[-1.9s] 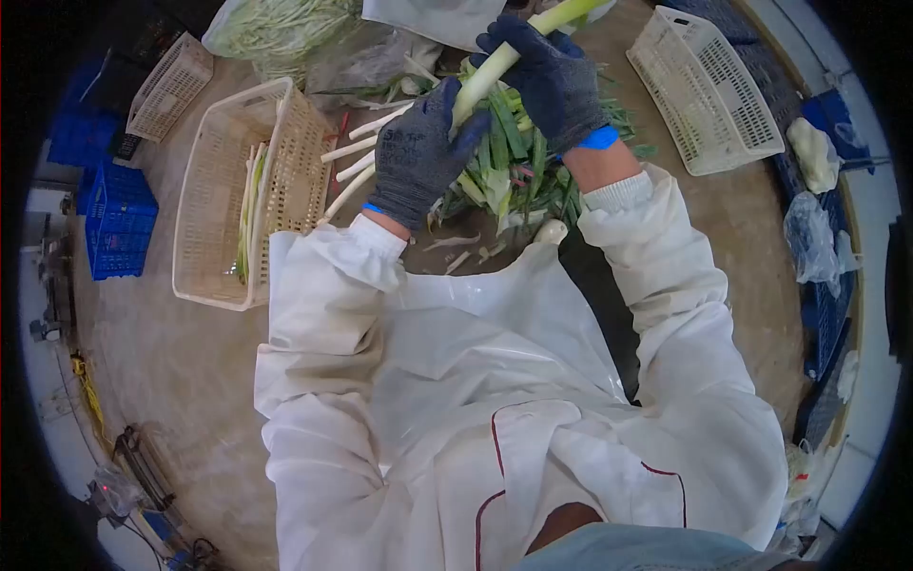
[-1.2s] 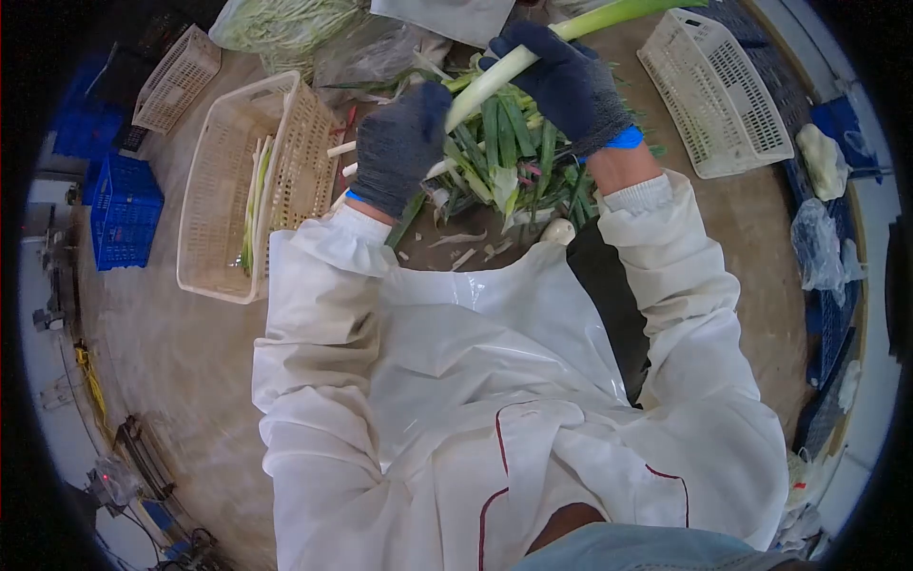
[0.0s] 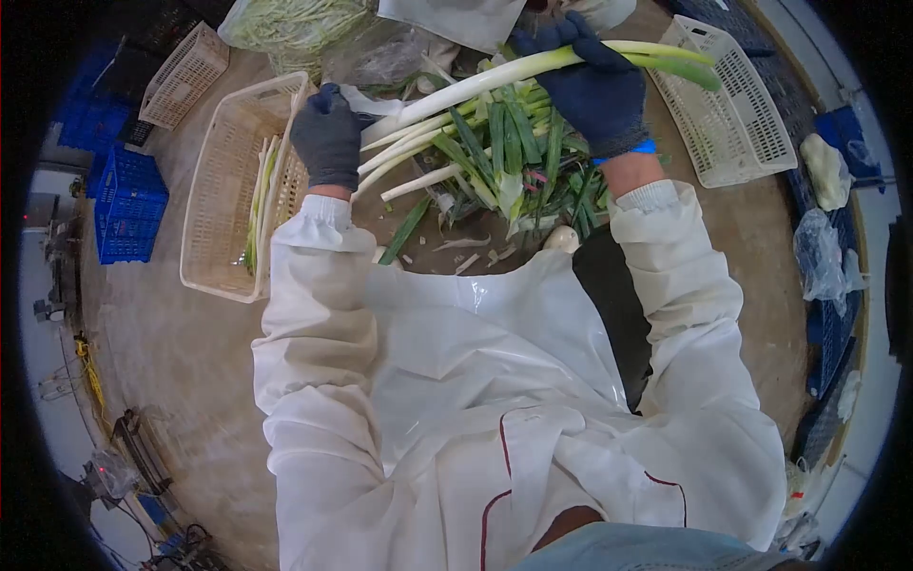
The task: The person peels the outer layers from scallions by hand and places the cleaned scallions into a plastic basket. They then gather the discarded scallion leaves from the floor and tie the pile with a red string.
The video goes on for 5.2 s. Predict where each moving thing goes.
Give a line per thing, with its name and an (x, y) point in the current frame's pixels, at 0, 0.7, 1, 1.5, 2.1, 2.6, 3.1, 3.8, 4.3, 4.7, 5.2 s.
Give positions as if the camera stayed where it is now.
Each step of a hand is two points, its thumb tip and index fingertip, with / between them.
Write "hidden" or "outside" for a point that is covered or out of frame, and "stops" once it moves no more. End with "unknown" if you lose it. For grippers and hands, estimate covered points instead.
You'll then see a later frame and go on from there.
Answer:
long white-stalked scallion: (506, 74) (625, 90) (623, 96) (596, 86) (613, 90) (609, 97) (609, 92) (576, 90) (572, 95) (614, 95) (617, 88)
left hand: (335, 85)/(339, 102) (269, 121)/(241, 132) (453, 105)/(444, 71) (397, 105)/(390, 89) (494, 140)/(496, 111) (493, 162)/(486, 150) (491, 145)/(494, 134) (461, 131)/(459, 131) (438, 115)/(436, 109) (414, 99)/(415, 98) (481, 148)/(498, 157)
right hand: (599, 32)/(570, 14) (723, 88)/(718, 61) (738, 81)/(731, 76) (689, 63)/(667, 42) (709, 54)/(693, 31) (706, 44)/(693, 28) (681, 38)/(668, 27) (649, 30)/(622, 15) (640, 24)/(608, 14) (703, 42)/(679, 31) (725, 49)/(709, 38)

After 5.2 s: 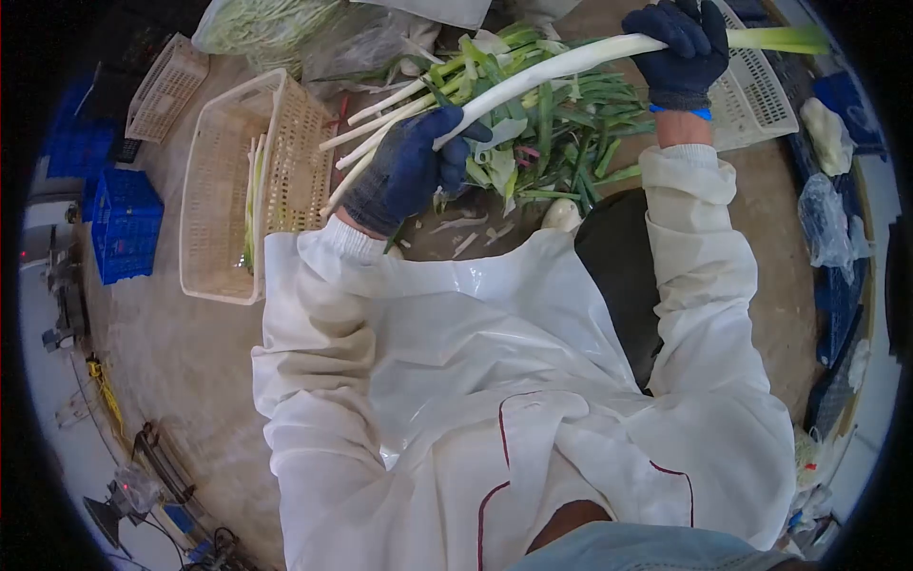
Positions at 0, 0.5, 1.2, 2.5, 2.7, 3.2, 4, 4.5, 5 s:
long white-stalked scallion: (599, 51) (590, 47) (607, 61) (585, 47) (575, 45) (572, 46) (585, 84) (388, 108) (218, 210)
left hand: (458, 127)/(478, 135) (441, 120)/(453, 112) (433, 115)/(435, 91) (419, 109)/(444, 106) (422, 126)/(426, 113) (416, 119)/(435, 112) (397, 109)/(409, 73) (314, 171)/(316, 127) (186, 218)/(179, 205)
right hand: (715, 6)/outside (686, 3)/outside (682, 18)/(660, 8) (694, 3)/outside outside outside (658, 16)/(636, 12) (653, 4)/outside (541, 21)/(519, 10)

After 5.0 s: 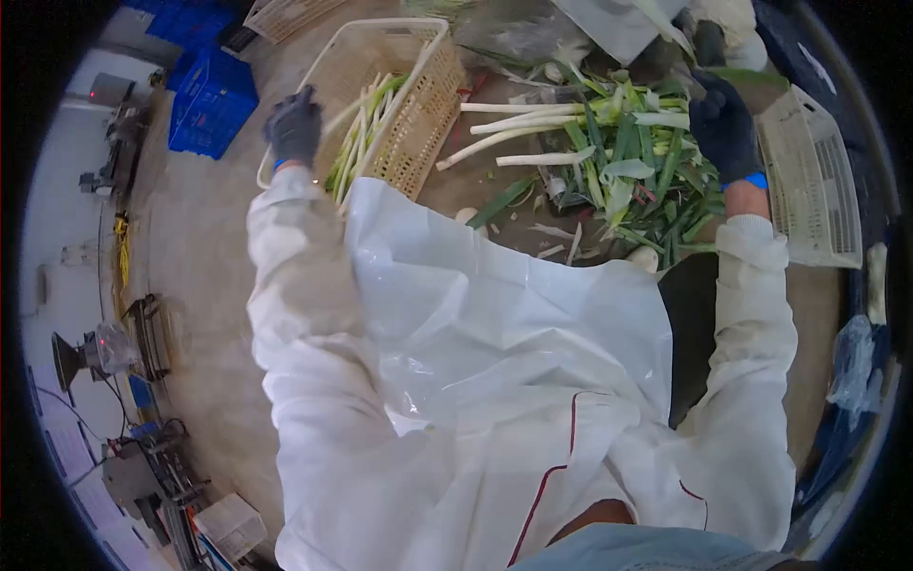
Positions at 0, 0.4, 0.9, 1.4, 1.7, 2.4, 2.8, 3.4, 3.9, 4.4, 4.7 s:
long white-stalked scallion: (349, 114) (359, 129) (364, 123) (367, 123) (312, 98) (353, 144) (348, 119) hidden hidden hidden hidden
left hand: (313, 107)/(311, 91) (317, 148)/(317, 152) (371, 157)/(362, 155) (337, 146)/(337, 147) (304, 67)/(301, 51) (358, 178)/(344, 177) (324, 152)/(323, 151) (357, 30)/(372, 8) (589, 158)/(582, 125) (667, 169)/(634, 115) (661, 190)/(686, 182)
right hand: (716, 93)/(702, 75) (700, 123)/(695, 94) (689, 148)/(679, 132) (667, 153)/(660, 153) (668, 153)/(661, 156) (661, 172)/(658, 172) (655, 148)/(649, 151) (687, 139)/(675, 137) (665, 188)/(669, 185) (729, 158)/(735, 163) (723, 164)/(729, 169)

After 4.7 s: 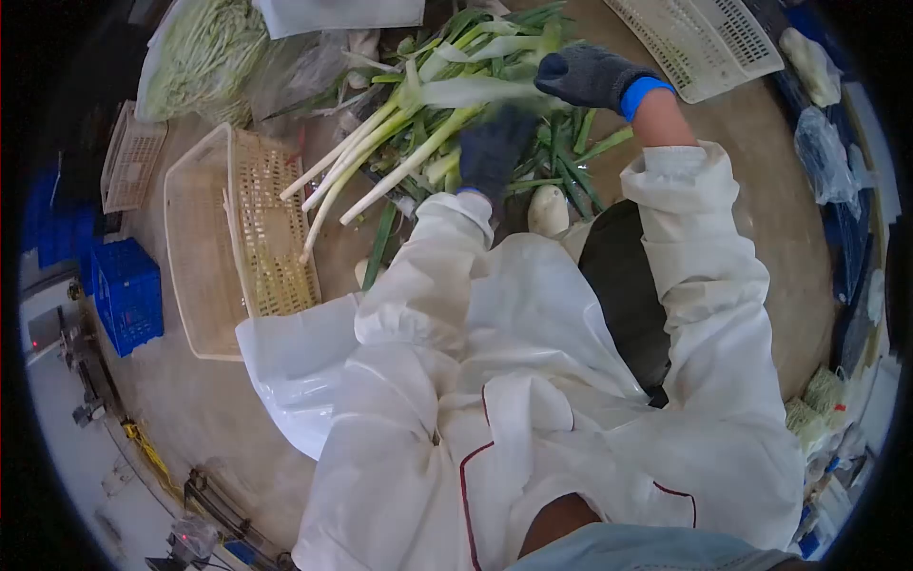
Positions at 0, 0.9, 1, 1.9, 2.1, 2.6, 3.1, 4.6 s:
long scallion with green leaves: (438, 137) (438, 137) (439, 125) (322, 130) (314, 147) (331, 149) (355, 166) (357, 156)
left hand: (502, 146)/(524, 118) (436, 170)/(442, 159) (433, 147)/(421, 131) (332, 166)/(343, 129) (284, 154)/(310, 106) (292, 158)/(299, 141) (284, 143)/(278, 128) (315, 186)/(318, 171)
right hand: (541, 81)/(556, 79) (530, 84)/(541, 76) (530, 80)/(541, 72) (382, 154)/(352, 104) (362, 184)/(340, 125) (404, 165)/(351, 124) (431, 220)/(408, 271) (384, 180)/(389, 254)

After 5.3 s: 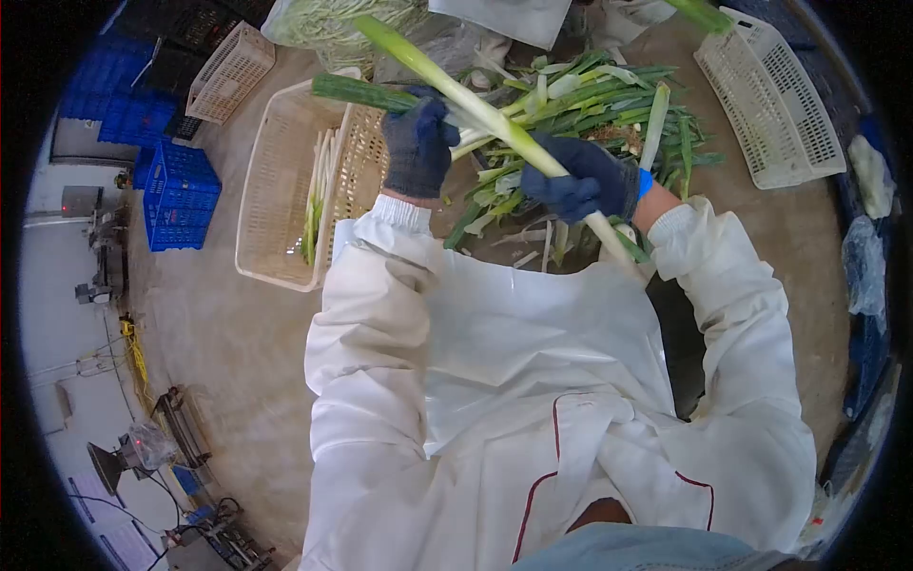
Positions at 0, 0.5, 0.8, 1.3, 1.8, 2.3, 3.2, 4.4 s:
long scallion with green leaves: (511, 134) (526, 129) (518, 123) (522, 125) (520, 126) (522, 130) (520, 107) (498, 120)
left hand: (441, 113)/(435, 110) (469, 111)/(484, 96) (485, 120)/(490, 114) (486, 138)/(489, 124) (470, 115)/(477, 110) (509, 119)/(513, 120) (475, 101)/(477, 81) (386, 96)/(384, 92)
right hand: (541, 146)/(542, 195) (551, 129)/(544, 188) (531, 140)/(529, 159) (535, 148)/(527, 149) (544, 144)/(523, 162) (539, 117)/(516, 156) (549, 119)/(543, 168) (554, 139)/(544, 201)

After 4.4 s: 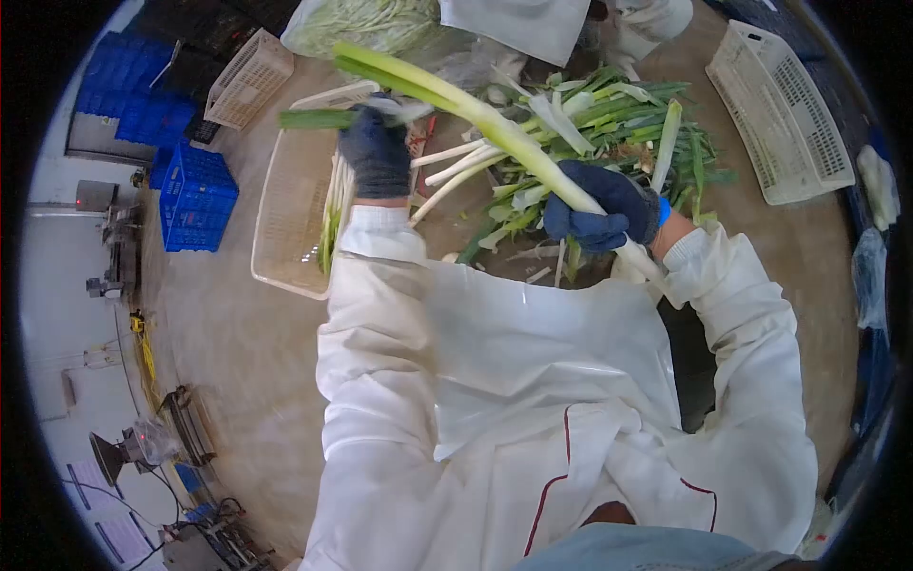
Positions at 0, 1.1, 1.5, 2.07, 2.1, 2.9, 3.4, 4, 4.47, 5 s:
long scallion with green leaves: (514, 140) (537, 136) (514, 148) (424, 107) (434, 105) (597, 121) (624, 117) (700, 127) (664, 113) (656, 114)
left hand: (406, 113)/(404, 108) (440, 128)/(443, 124) (507, 131)/(525, 132) (420, 86)/(443, 89) (442, 88)/(460, 89) (521, 129)/(517, 114) (318, 115)/(321, 103) (588, 160)/(585, 138) (542, 143)/(540, 128) (529, 113)/(516, 91)
right hand: (567, 159)/(557, 219) (575, 157)/(562, 215) (549, 169)/(536, 181) (558, 142)/(551, 132) (550, 142)/(544, 130) (591, 127)/(571, 111) (661, 131)/(663, 112) (715, 135)/(713, 116) (670, 113)/(653, 95) (655, 124)/(637, 100)

